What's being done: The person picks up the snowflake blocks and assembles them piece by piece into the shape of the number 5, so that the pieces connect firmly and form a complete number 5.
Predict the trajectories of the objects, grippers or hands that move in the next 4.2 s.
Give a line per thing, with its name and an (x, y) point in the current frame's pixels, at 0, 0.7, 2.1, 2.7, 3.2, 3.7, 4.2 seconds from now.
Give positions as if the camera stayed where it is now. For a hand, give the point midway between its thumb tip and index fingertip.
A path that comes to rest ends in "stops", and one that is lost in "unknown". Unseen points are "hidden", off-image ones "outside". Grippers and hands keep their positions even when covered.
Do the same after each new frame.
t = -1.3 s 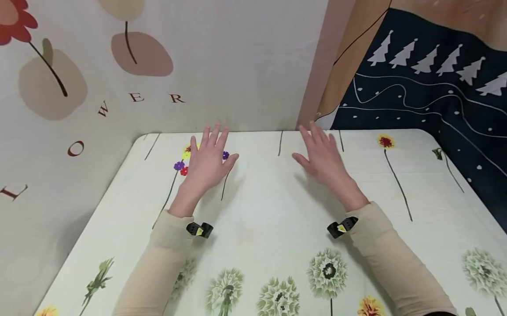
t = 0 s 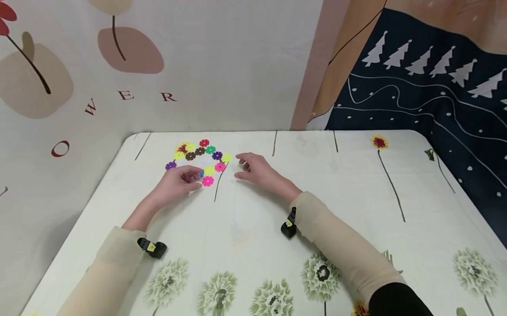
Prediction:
pink snowflake block: (208, 181) (208, 181) (206, 182) (209, 181) (225, 174) (243, 169) (256, 161)
pink snowflake block: (220, 167) (220, 167) (221, 167) (230, 166) (251, 160) (264, 161) (268, 159)
left hand: (194, 179) (199, 179) (196, 181) (198, 180) (215, 175) (232, 168) (246, 161)
right hand: (228, 166) (215, 164) (215, 168) (223, 165) (245, 159) (258, 159) (263, 156)

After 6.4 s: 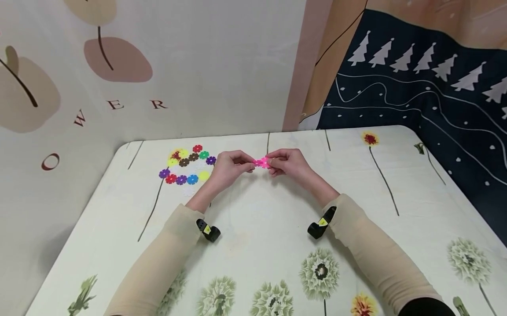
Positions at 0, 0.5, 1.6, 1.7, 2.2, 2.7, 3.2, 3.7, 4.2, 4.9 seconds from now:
yellow snowflake block: (204, 176) (204, 176) (204, 176) (204, 176) (204, 176) (203, 175) (211, 174) (229, 172) (243, 172) (251, 170)
left hand: (248, 164) (251, 164) (212, 166) (206, 168) (198, 176) (198, 176) (205, 172) (222, 170) (236, 169) (244, 166)

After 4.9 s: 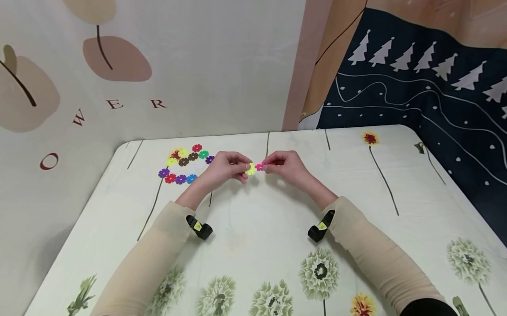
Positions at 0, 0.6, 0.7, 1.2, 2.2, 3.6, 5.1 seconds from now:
pink snowflake block: (259, 167) (259, 167) (259, 167) (258, 169) (259, 171) (267, 168) (275, 166)
yellow snowflake block: (250, 169) (251, 169) (251, 169) (250, 172) (252, 172) (258, 169) (266, 167)
left hand: (243, 166) (245, 166) (244, 166) (243, 168) (242, 169) (220, 162) (181, 192)

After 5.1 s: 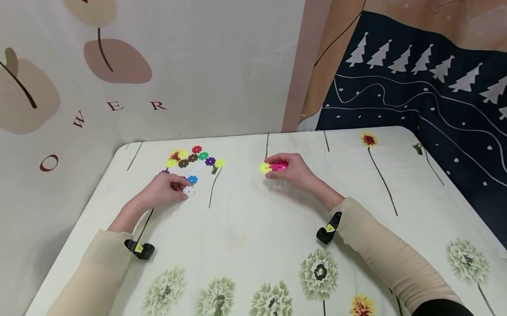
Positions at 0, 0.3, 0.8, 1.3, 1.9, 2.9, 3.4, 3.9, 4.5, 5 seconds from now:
pink snowflake block: (274, 167) (274, 167) (273, 169) (266, 173) (266, 173) (271, 171) (270, 173) hidden hidden hidden
pink snowflake block: (282, 166) (282, 167) (281, 168) (274, 172) (274, 172) (279, 171) (279, 172) hidden hidden hidden
yellow snowflake block: (265, 168) (264, 168) (264, 170) (256, 174) (256, 175) (262, 172) (261, 173) (263, 174) (263, 180) (266, 179)
white snowflake block: (189, 190) (191, 190) (210, 179) (235, 176) (245, 174) (254, 173) (252, 174) (256, 175) stops
left hand: (181, 193) (182, 191) (203, 183) (228, 178) (239, 175) (244, 175) (242, 175) (245, 176) (231, 172) (210, 160)
right hand: (259, 168) (258, 168) (257, 170) (250, 175) (249, 175) (255, 173) stops

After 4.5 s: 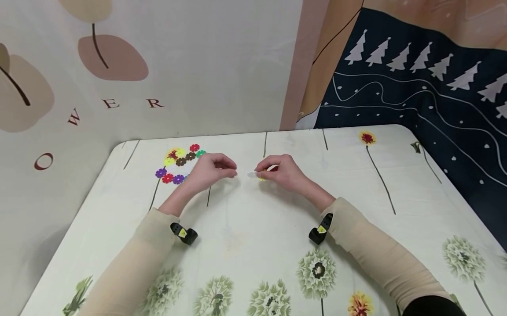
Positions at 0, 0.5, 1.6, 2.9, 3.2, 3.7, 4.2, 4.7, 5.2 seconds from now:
pink snowflake block: hidden hidden hidden hidden hidden hidden hidden (268, 186) (263, 199)
pink snowflake block: hidden hidden hidden hidden hidden hidden hidden (274, 192) (266, 206)
yellow snowflake block: (261, 178) (264, 177) (263, 179) (264, 179) (264, 179) (263, 180) (262, 179) (260, 181) (259, 190)
yellow snowflake block: (218, 160) (218, 160) (220, 168) (246, 175) (248, 174) (248, 173) (247, 171) (246, 170) (250, 175)
left hand: (228, 170) (208, 159) (212, 167) (238, 172) (240, 171) (240, 171) (236, 168) (236, 166) (241, 169)

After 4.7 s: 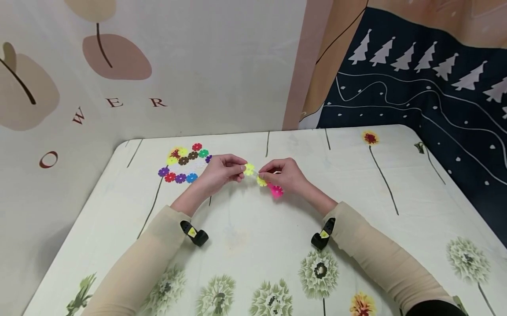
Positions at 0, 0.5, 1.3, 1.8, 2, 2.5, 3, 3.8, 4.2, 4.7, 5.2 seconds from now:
pink snowflake block: (270, 186) (265, 198) (271, 197) (270, 194) (269, 193) (269, 193) (268, 193) (267, 193) (264, 193) stops
pink snowflake block: (276, 191) (268, 206) (272, 206) (270, 203) (269, 201) (268, 201) (268, 201) (267, 201) (264, 202) stops
yellow snowflake block: (262, 181) (261, 189) (269, 188) (269, 185) (269, 185) (269, 184) (269, 184) (267, 184) (264, 185) stops
white snowflake block: (256, 176) (257, 181) (268, 180) (269, 177) (269, 175) (269, 174) (269, 174) (267, 174) (264, 176) stops
yellow snowflake block: (249, 169) (253, 174) (265, 171) (267, 167) (268, 166) (268, 166) (268, 165) (266, 166) (263, 167) stops
blue snowflake block: (192, 177) (192, 177) (192, 177) (192, 177) (192, 177) (192, 177) (191, 178) (225, 174) (241, 170) (250, 169) (253, 169)
left hand: (239, 165) (243, 169) (228, 169) (195, 169) (186, 173) (184, 177) (184, 177) (215, 172) (231, 171) (240, 170) (243, 172)
right hand: (253, 175) (251, 172) (260, 168) (264, 166) (265, 165) (265, 165) (265, 164) (263, 165) (259, 165) stops

